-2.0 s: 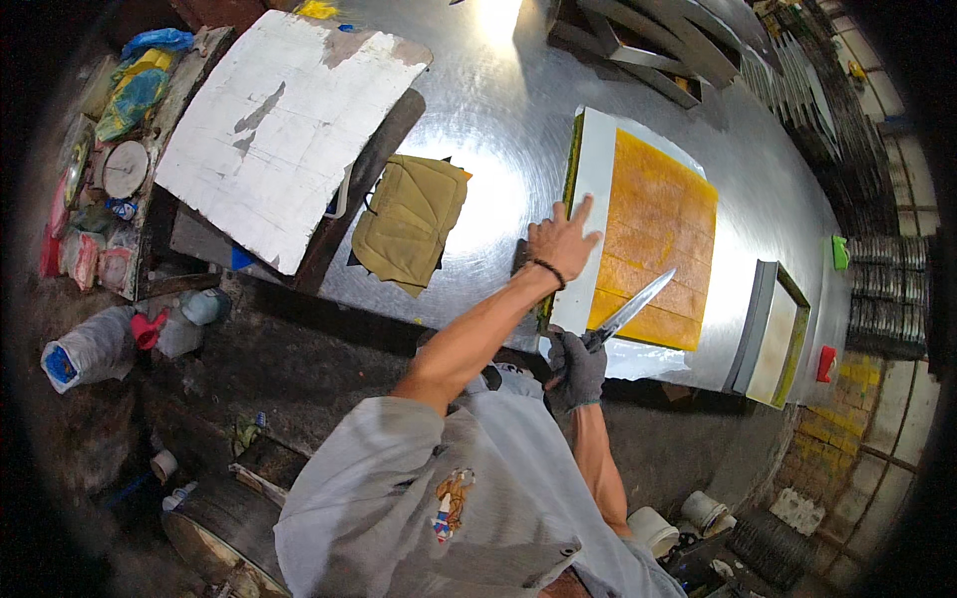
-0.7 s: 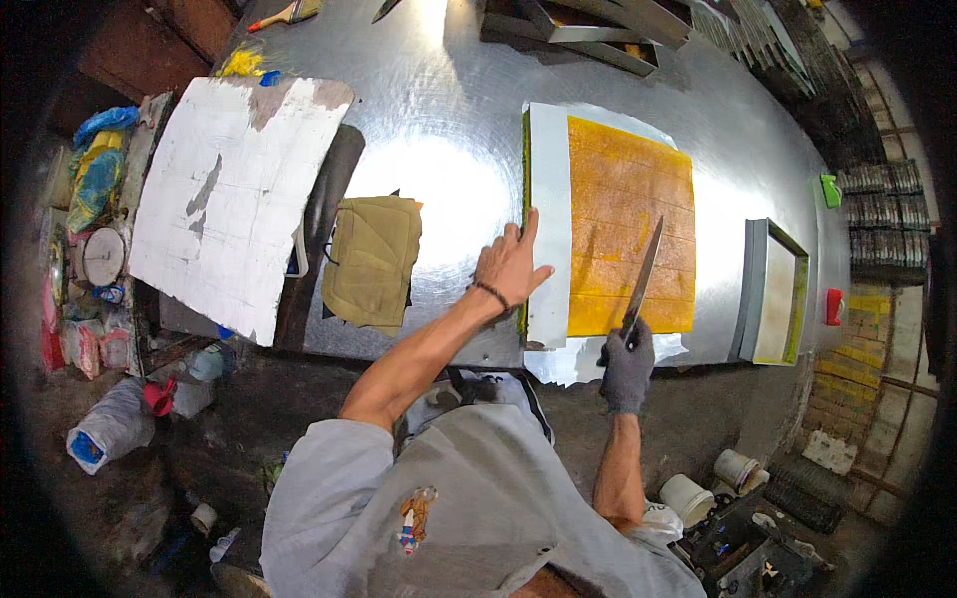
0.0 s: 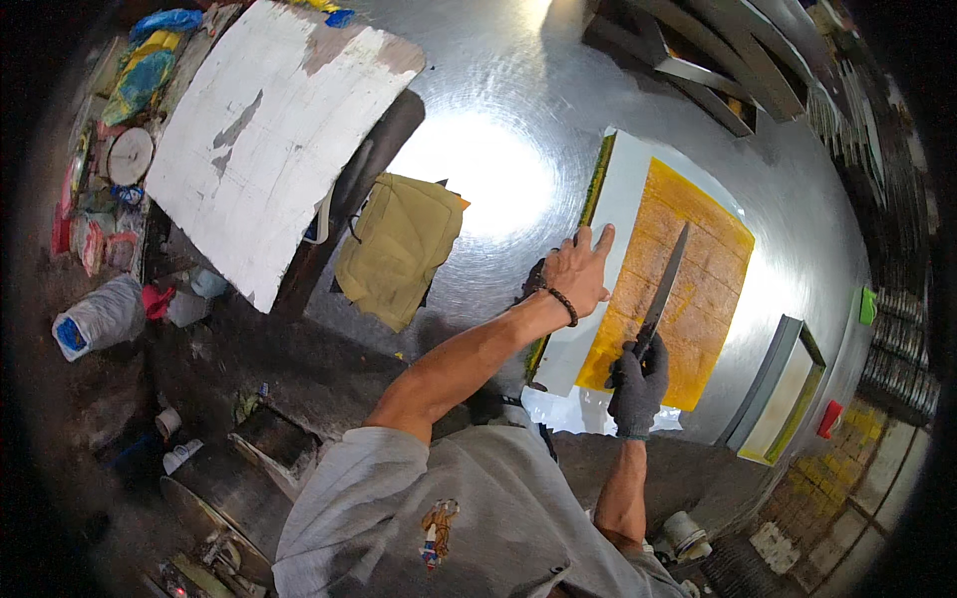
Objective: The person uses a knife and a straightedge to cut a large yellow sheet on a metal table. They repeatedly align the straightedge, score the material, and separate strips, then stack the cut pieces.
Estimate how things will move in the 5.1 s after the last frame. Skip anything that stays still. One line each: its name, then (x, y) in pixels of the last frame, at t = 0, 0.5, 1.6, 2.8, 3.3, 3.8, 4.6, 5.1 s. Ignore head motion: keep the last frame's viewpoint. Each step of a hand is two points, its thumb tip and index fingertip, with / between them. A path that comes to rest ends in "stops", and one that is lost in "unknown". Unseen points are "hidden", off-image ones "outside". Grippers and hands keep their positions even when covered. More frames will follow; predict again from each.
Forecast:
long knife with black handle: (664, 290) (671, 278) (645, 296) (633, 204) (633, 199) (631, 207) (619, 218) (617, 231)
flat pale metal straightedge: (604, 260) (603, 259) (608, 262) (581, 253) (582, 251) (575, 250) (571, 251) (567, 248)
left hand: (604, 297)/(607, 229) (609, 295)/(606, 226) (618, 288)/(612, 220) (566, 306)/(593, 224) (567, 305)/(593, 222) (561, 301)/(593, 223) (556, 292)/(594, 218) (548, 279)/(589, 214)
right hand: (628, 352)/(643, 330) (614, 332)/(635, 314) (581, 350)/(612, 332) (611, 245)/(630, 225) (612, 230)/(628, 215) (609, 239)/(626, 225) (592, 256)/(610, 241) (578, 276)/(613, 249)

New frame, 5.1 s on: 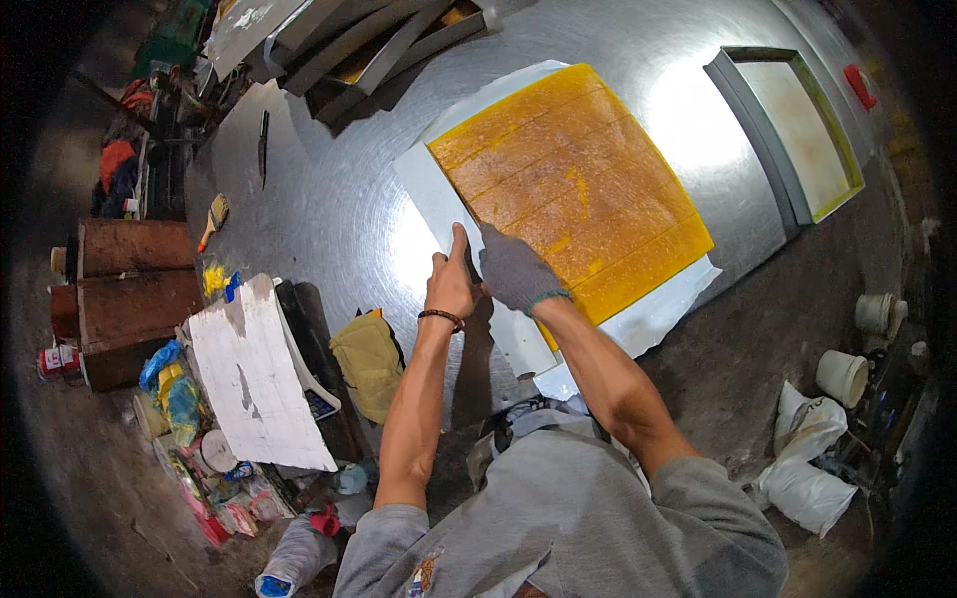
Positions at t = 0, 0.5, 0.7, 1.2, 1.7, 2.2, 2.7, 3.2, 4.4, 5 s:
long knife with black handle: (471, 214) (478, 224) (491, 247) (507, 277) (518, 284) (531, 313) (551, 350) (555, 357) (584, 412) (566, 305)
left hand: (482, 291)/(454, 224) (477, 288)/(452, 220) (480, 287)/(449, 220) (482, 288)/(448, 219) (485, 279)/(450, 209) (476, 277)/(441, 214) (472, 274)/(439, 212) (476, 275)/(440, 213) (473, 270)/(435, 209) (496, 241)/(439, 200)
right hand: (482, 272)/(488, 225) (492, 275)/(500, 250) (503, 289)/(508, 269) (516, 312)/(520, 295) (529, 328)/(532, 307) (540, 360)/(542, 333) (558, 392)/(560, 361) (564, 404)/(566, 377) (603, 462)/(604, 435) (571, 378)/(582, 368)

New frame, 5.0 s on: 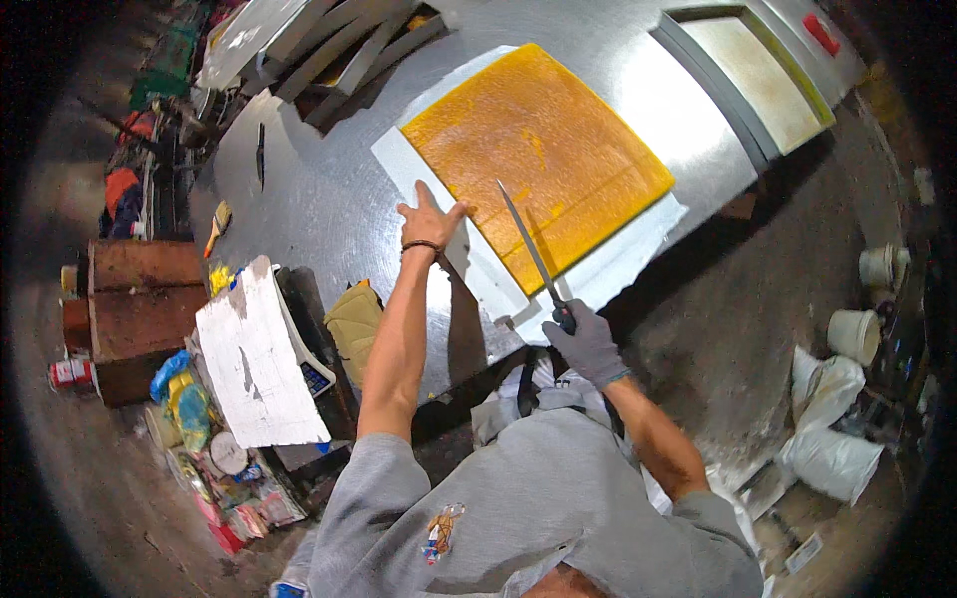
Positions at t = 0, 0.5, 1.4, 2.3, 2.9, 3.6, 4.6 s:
long knife with black handle: (535, 256) (523, 247) (583, 204) (578, 202) (581, 206) (601, 192) (468, 142)
flat pale metal straightedge: (447, 224) (449, 226) (484, 193) (480, 191) (484, 187) (479, 193) (468, 196)
left hand: (467, 210)/(413, 181) (466, 216)/(413, 186) (512, 186)/(459, 157) (511, 179)/(460, 154) (508, 188)/(462, 151) (496, 258)/(436, 225) (493, 226)/(457, 179)
right hand: (549, 326)/(561, 317) (523, 322)/(542, 313) (570, 284)/(578, 281) (569, 280)/(576, 278) (572, 279)/(578, 277) (592, 269)/(600, 266) (494, 183)/(490, 153)

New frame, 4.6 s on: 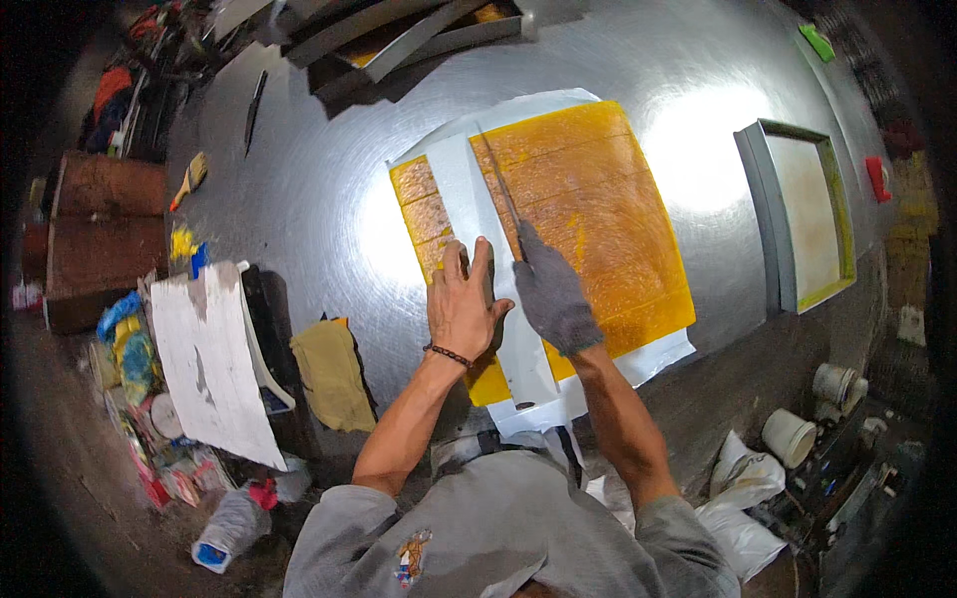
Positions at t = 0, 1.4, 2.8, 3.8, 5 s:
long knife with black handle: (508, 203) (495, 202) (512, 266) (529, 311) (553, 391)
left hand: (502, 307)/(481, 244) (486, 303)/(482, 238) (484, 300)/(474, 232) (481, 291)/(470, 224) (472, 280)/(464, 217)
right hand: (522, 266)/(529, 225) (496, 256)/(505, 220) (520, 315)/(525, 284) (534, 362)/(539, 330) (557, 437)/(563, 401)

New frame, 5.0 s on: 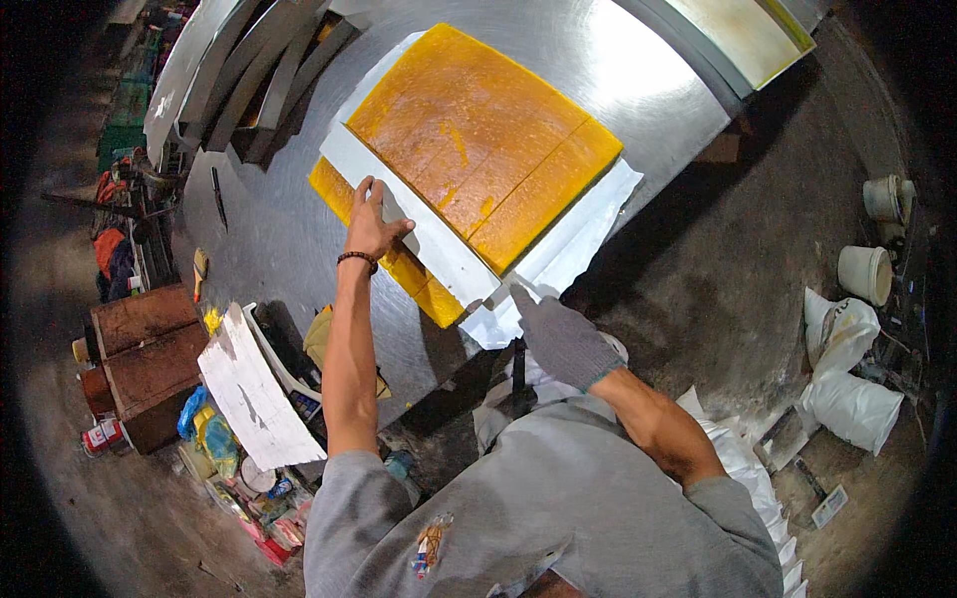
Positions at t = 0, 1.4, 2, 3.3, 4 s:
long knife with black handle: (508, 286) (625, 284) (681, 329) (680, 213) (508, 204)
flat pale metal straightedge: (407, 215) (419, 220) (419, 220) (398, 219) (386, 211)
left hand: (408, 227)/(376, 182) (510, 240)/(523, 213) (657, 270)/(715, 279) (432, 215)/(403, 201) (429, 185)/(369, 167)
right hand: (536, 332)/(527, 292) (655, 366)/(669, 334) (684, 385)/(697, 360) (676, 298)/(687, 275) (511, 291)/(528, 285)

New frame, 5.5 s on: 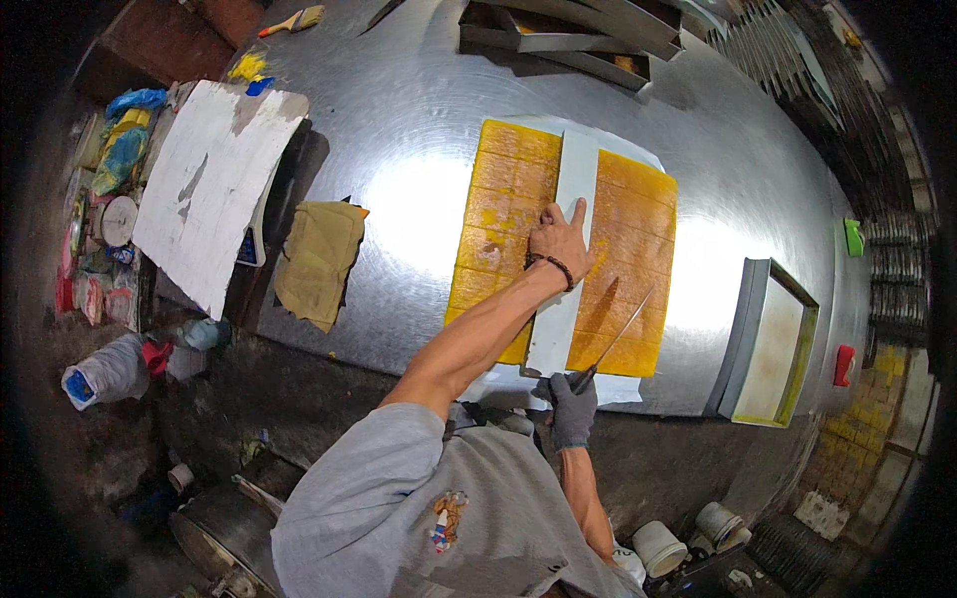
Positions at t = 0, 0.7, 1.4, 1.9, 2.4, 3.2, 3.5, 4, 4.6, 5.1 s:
long knife with black handle: (612, 342) (616, 338) (617, 327) (590, 201) (589, 197) (586, 203) (584, 220) (579, 224) (571, 278) (567, 288)
flat pale metal straightedge: (568, 254) (565, 253) (565, 246) (588, 230) (593, 225) (597, 230) (595, 234) (600, 244) (599, 258) (599, 267)
left hand: (592, 257)/(575, 202) (584, 264)/(580, 201) (574, 272)/(575, 201) (550, 276)/(562, 204) (534, 275)/(560, 203) (531, 275)/(559, 203) (527, 273)/(558, 202) (525, 267)/(558, 196) (525, 264)/(553, 190) (526, 256)/(553, 186)
right hand: (557, 376)/(562, 378) (560, 377)/(563, 380) (592, 367)/(605, 356) (579, 247)/(594, 227) (578, 237)/(583, 226) (577, 239)/(581, 229) (576, 250)/(583, 237) (563, 265)/(571, 251) (557, 310)/(569, 292) (549, 327)/(560, 309)

